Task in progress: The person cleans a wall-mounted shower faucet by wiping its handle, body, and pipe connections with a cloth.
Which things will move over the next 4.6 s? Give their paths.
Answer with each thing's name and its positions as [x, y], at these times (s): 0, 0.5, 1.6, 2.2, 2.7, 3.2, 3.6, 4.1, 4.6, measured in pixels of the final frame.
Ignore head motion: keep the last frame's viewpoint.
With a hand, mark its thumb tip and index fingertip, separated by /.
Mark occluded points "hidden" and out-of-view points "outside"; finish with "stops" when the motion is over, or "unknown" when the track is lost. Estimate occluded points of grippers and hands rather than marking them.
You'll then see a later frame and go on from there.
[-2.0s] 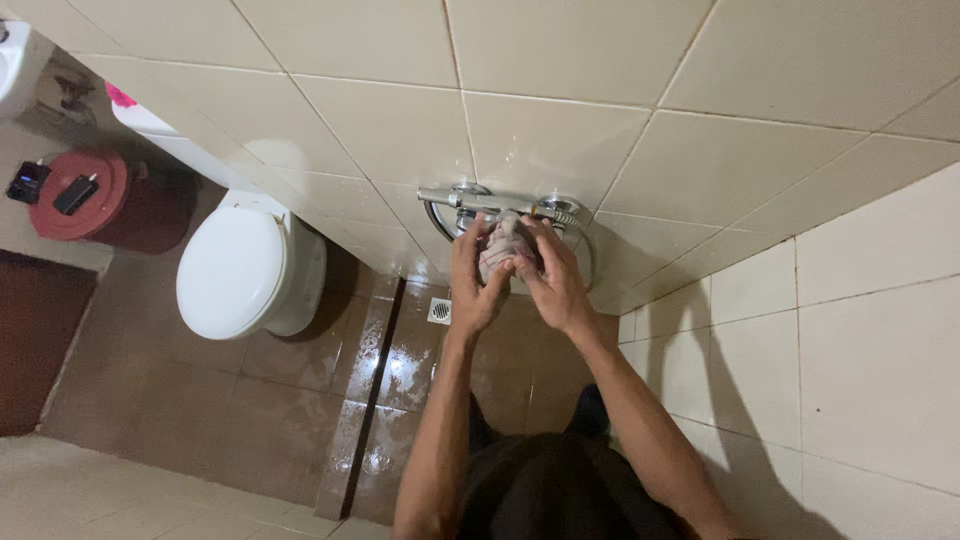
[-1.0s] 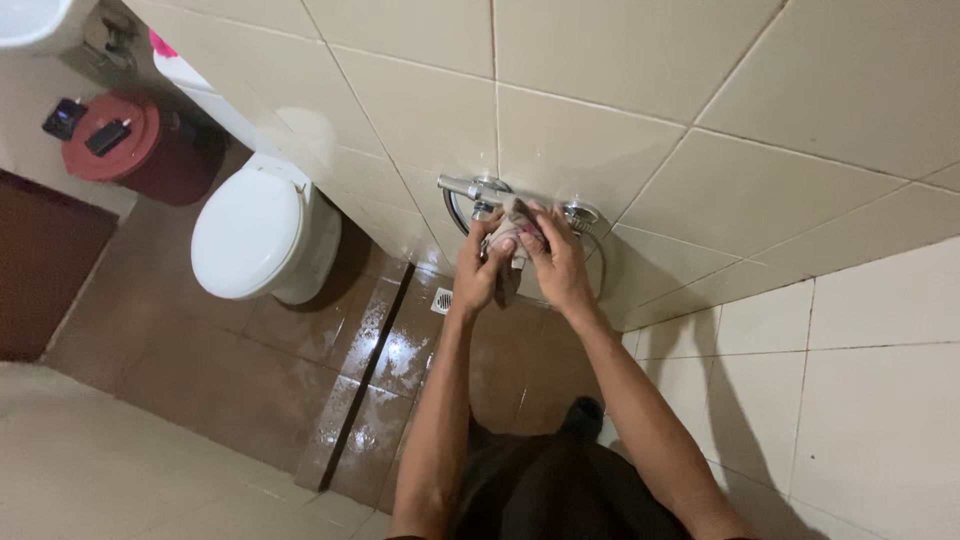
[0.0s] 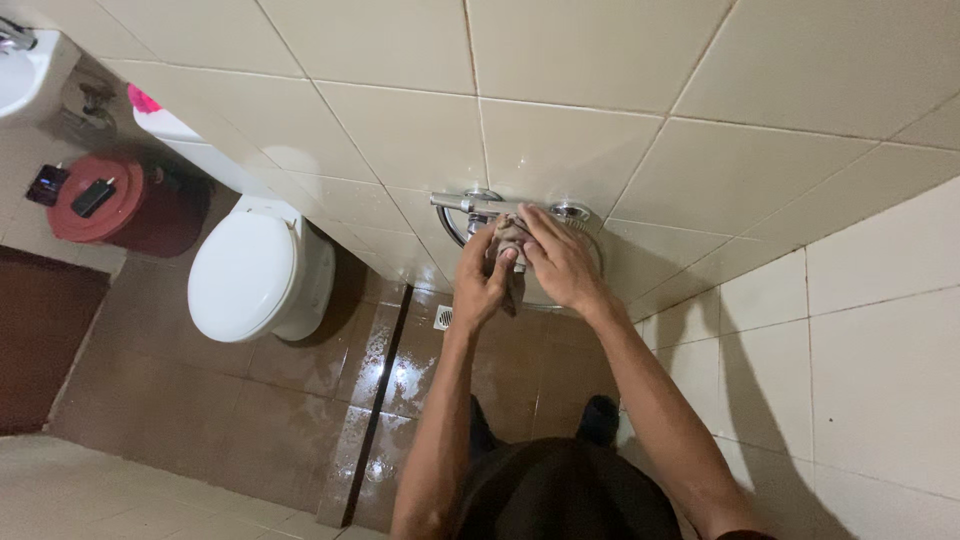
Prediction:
gray and pink cleaning cloth: [510, 243] [513, 241] [523, 240] [520, 237] [518, 248] [531, 293] [562, 294] [552, 249] [565, 251]
left hand: [513, 251]/[504, 218] [501, 239]/[493, 239] [509, 235]/[509, 221] [507, 223]/[509, 210] [502, 242]/[502, 228] [519, 294]/[512, 278] [554, 308]/[543, 296] [568, 269]/[557, 253] [578, 278]/[565, 257]
right hand: [527, 240]/[525, 203] [521, 252]/[518, 218] [534, 249]/[533, 223] [531, 237]/[530, 212] [530, 255]/[526, 229] [550, 303]/[539, 268] [577, 307]/[582, 265] [584, 265]/[576, 232] [583, 277]/[580, 245]

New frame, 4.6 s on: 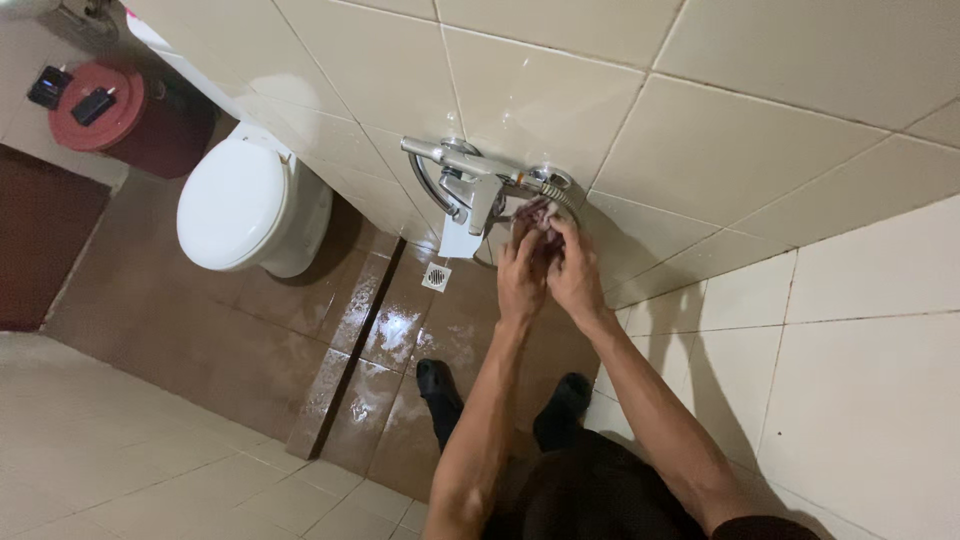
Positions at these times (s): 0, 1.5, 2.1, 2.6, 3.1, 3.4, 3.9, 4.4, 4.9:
gray and pink cleaning cloth: [540, 222] [457, 193] [449, 195] [457, 201] [449, 194] [448, 223] [454, 207] [444, 194] [456, 208]
left hand: [550, 252]/[539, 228] [472, 213]/[463, 189] [455, 194]/[441, 180] [463, 202]/[451, 189] [448, 199]/[436, 185] [433, 187]/[425, 176] [468, 219]/[458, 202] [449, 193]/[434, 182] [461, 222]/[448, 204]
right hand: [556, 251]/[555, 216] [524, 205]/[509, 189] [479, 215]/[465, 169] [481, 230]/[469, 169] [486, 216]/[463, 169] [481, 222]/[464, 169] [476, 226]/[469, 162] [474, 223]/[468, 162] [476, 217]/[468, 161]

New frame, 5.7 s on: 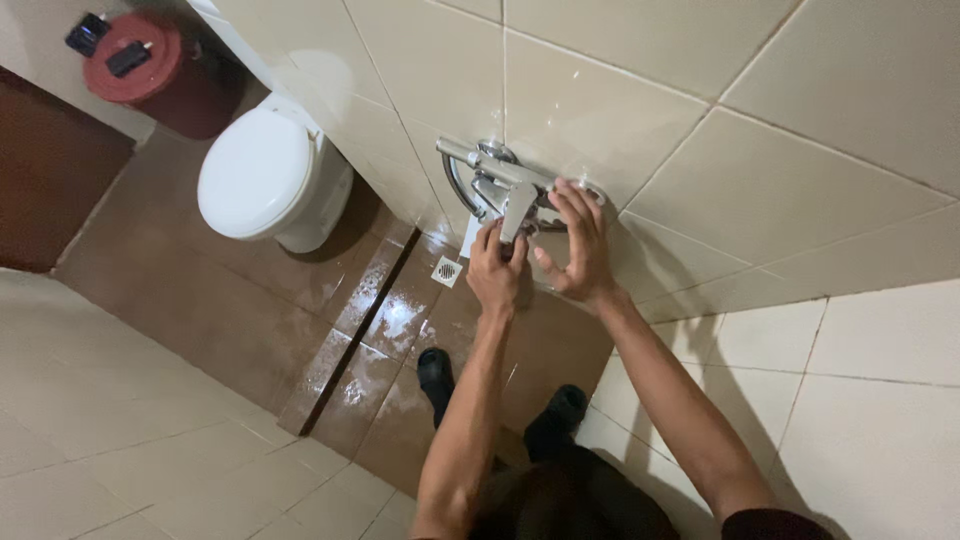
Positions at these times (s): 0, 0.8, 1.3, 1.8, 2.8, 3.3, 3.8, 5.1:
gray and pink cleaning cloth: [510, 249] [510, 258] [542, 243] [544, 246] [506, 252] [508, 259] [524, 293] [498, 192]
left hand: [522, 236]/[504, 219] [517, 239]/[503, 223] [550, 240]/[538, 233] [554, 242]/[542, 233] [500, 226]/[487, 217] [477, 207]/[473, 199] [503, 241]/[503, 233] [501, 186]/[462, 164]
right hand: [537, 248]/[556, 194] [550, 266]/[561, 221] [572, 265]/[590, 221] [577, 265]/[598, 220] [558, 265]/[570, 222] [551, 259]/[566, 215] [549, 260]/[566, 226] [526, 207]/[528, 175]

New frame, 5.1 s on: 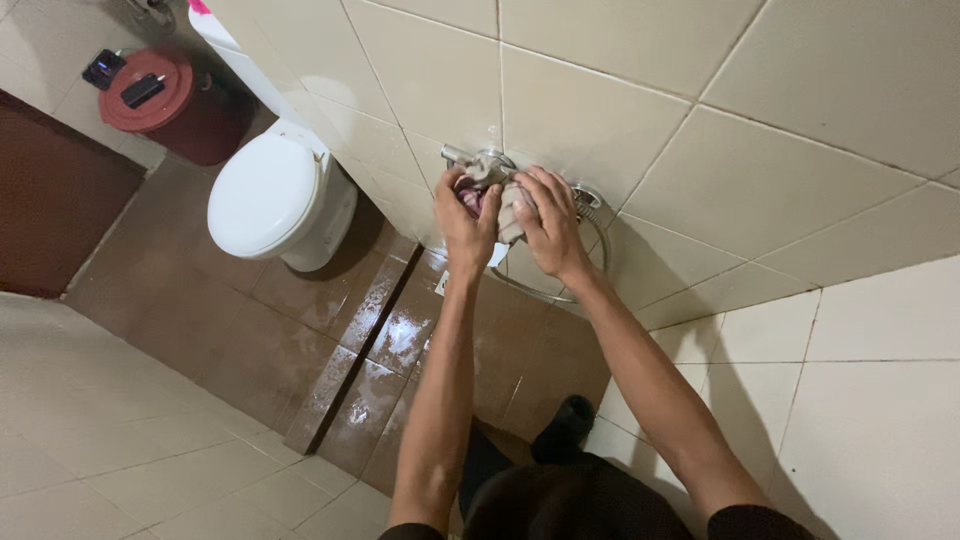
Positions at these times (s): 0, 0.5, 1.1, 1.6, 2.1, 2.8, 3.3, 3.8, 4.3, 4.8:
gray and pink cleaning cloth: [492, 192] [500, 194] [498, 193] [501, 202] [501, 213] [489, 224] [463, 208] [503, 182] [487, 179] [492, 175]
left hand: [495, 186]/[457, 167] [498, 203]/[489, 178] [498, 198]/[489, 174] [495, 204]/[485, 183] [494, 218]/[482, 200] [492, 233]/[485, 214] [478, 236]/[472, 179] [497, 210]/[504, 175] [481, 206]/[494, 182] [496, 201]/[512, 187]
right hand: [520, 204]/[521, 175] [518, 195]/[513, 171] [522, 192]/[514, 170] [520, 192]/[513, 170] [520, 200]/[512, 176] [505, 222]/[503, 199] [477, 217]/[481, 173] [536, 198]/[524, 174] [518, 215]/[507, 183] [515, 216]/[515, 181]

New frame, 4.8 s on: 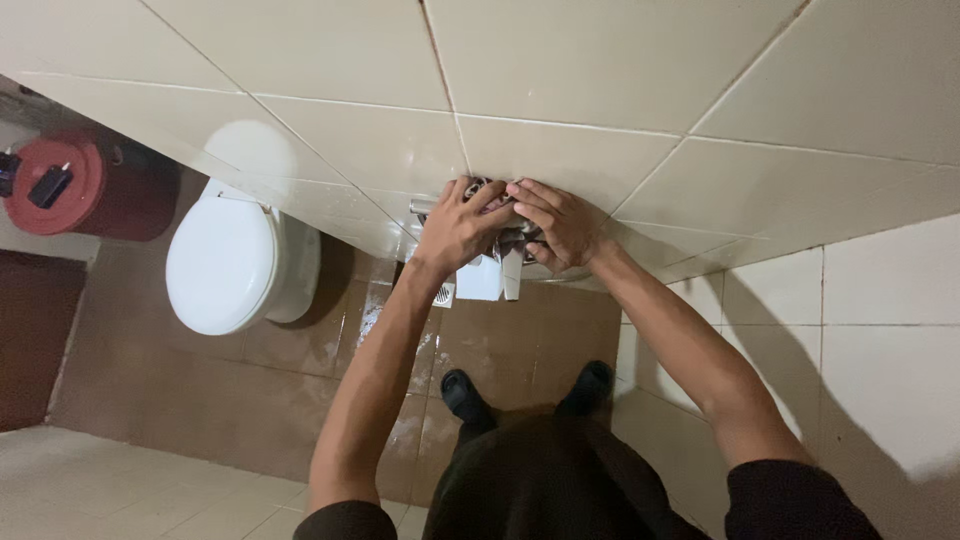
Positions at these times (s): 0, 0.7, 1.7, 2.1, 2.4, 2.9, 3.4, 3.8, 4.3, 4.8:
gray and pink cleaning cloth: [492, 201] [472, 218] [480, 208] [484, 217] [485, 215] [473, 222] [475, 217] [488, 220] [483, 211] [468, 233]
left hand: [501, 225]/[515, 209] [478, 252]/[468, 228] [480, 228]/[455, 215] [492, 237]/[472, 215] [490, 232]/[473, 212] [468, 215]/[459, 210] [482, 239]/[472, 236] [495, 238]/[477, 222] [482, 222]/[467, 222] [454, 214]/[456, 217]
right hand: [527, 238]/[519, 204] [532, 240]/[512, 206] [528, 257]/[518, 203] stops

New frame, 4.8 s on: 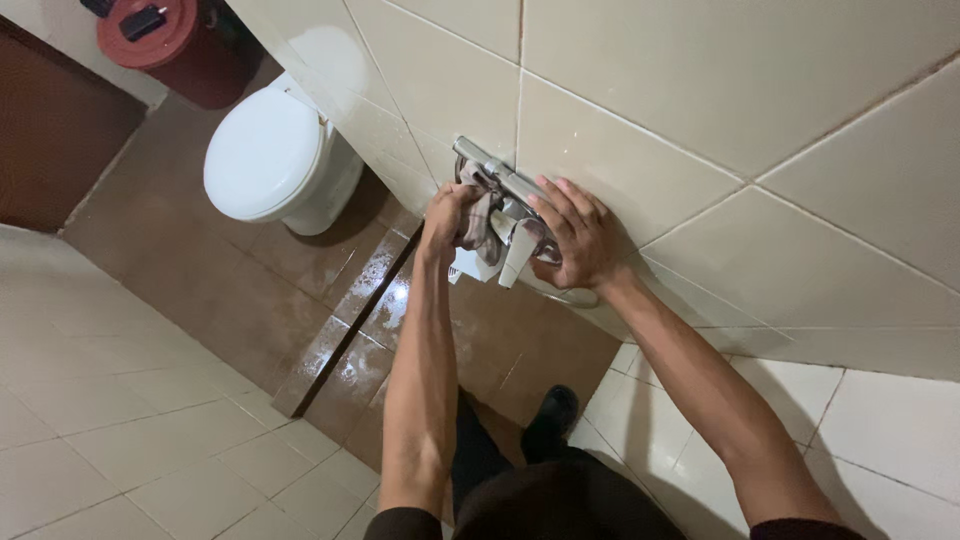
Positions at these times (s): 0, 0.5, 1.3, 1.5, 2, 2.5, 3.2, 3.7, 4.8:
gray and pink cleaning cloth: [478, 214] [481, 210] [502, 209] [502, 212] [483, 217] [499, 189] [496, 182] [496, 183] [488, 213]
left hand: [472, 191]/[473, 195] [477, 191]/[471, 199] [500, 223]/[487, 209] [495, 229]/[485, 215] [484, 230]/[471, 207] [511, 207]/[521, 183] [517, 202]/[515, 178] [517, 207]/[517, 183] [497, 228]/[480, 202]

